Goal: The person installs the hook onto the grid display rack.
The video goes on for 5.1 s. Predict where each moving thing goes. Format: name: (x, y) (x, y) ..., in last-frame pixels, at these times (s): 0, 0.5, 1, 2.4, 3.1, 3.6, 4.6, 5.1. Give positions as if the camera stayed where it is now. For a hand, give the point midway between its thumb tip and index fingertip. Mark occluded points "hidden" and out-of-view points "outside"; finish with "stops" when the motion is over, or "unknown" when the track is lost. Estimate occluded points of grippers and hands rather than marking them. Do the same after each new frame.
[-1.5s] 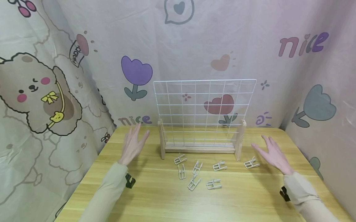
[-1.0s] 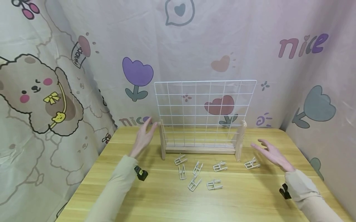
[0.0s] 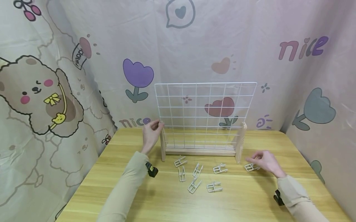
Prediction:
white wire hook: (252, 166) (252, 166) (253, 166) (248, 164) (249, 165) (249, 165) (250, 149) (252, 137)
right hand: (248, 162) (249, 163) (250, 164) (249, 167) (248, 167) (248, 169) (249, 152) (251, 140)

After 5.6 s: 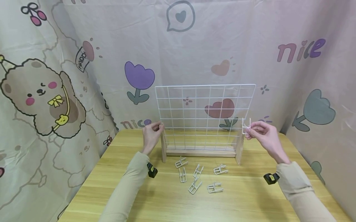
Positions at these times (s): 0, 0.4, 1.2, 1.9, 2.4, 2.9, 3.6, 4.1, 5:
white wire hook: (246, 126) (240, 118) (233, 104) (232, 101) (231, 103) stops
right hand: (246, 130) (240, 121) (232, 107) (231, 104) (230, 106) (230, 108) stops

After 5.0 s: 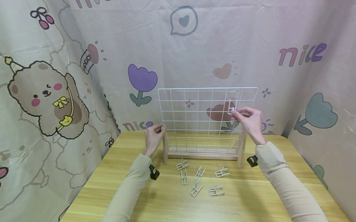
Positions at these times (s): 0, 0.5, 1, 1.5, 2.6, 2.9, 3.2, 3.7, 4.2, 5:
right hand: (231, 112) (231, 113) (229, 131) (223, 158) (219, 169) (219, 170) (219, 169) (221, 168) (222, 172) (223, 174)

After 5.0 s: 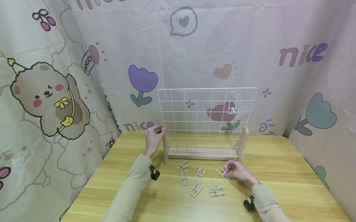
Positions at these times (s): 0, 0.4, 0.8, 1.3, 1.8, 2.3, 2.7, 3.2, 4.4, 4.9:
white wire hook: (223, 174) (223, 174) (224, 175) (224, 175) (223, 176) (223, 174) (222, 171) (221, 164) (221, 141) (219, 130)
right hand: (223, 175) (223, 175) (222, 177) (222, 178) (222, 179) (222, 179) (222, 176) (222, 168) (220, 143) (218, 134)

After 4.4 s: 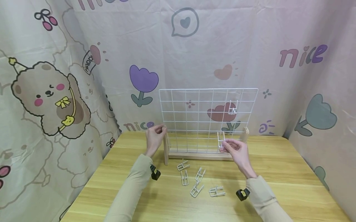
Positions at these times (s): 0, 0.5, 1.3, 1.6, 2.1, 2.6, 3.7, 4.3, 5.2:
white wire hook: (221, 141) (219, 131) (219, 118) (218, 113) (217, 111) stops
right hand: (220, 143) (218, 134) (218, 121) (217, 118) (216, 115) (217, 112) (217, 112) (217, 113) (216, 116)

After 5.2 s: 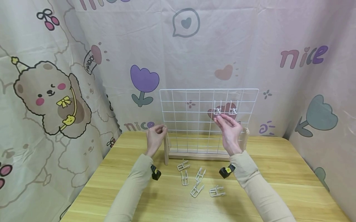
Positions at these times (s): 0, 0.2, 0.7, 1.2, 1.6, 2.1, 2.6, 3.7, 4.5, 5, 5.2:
right hand: (217, 116) (216, 117) (211, 142) (213, 177) (211, 184) (211, 186) (212, 185) (216, 182) stops

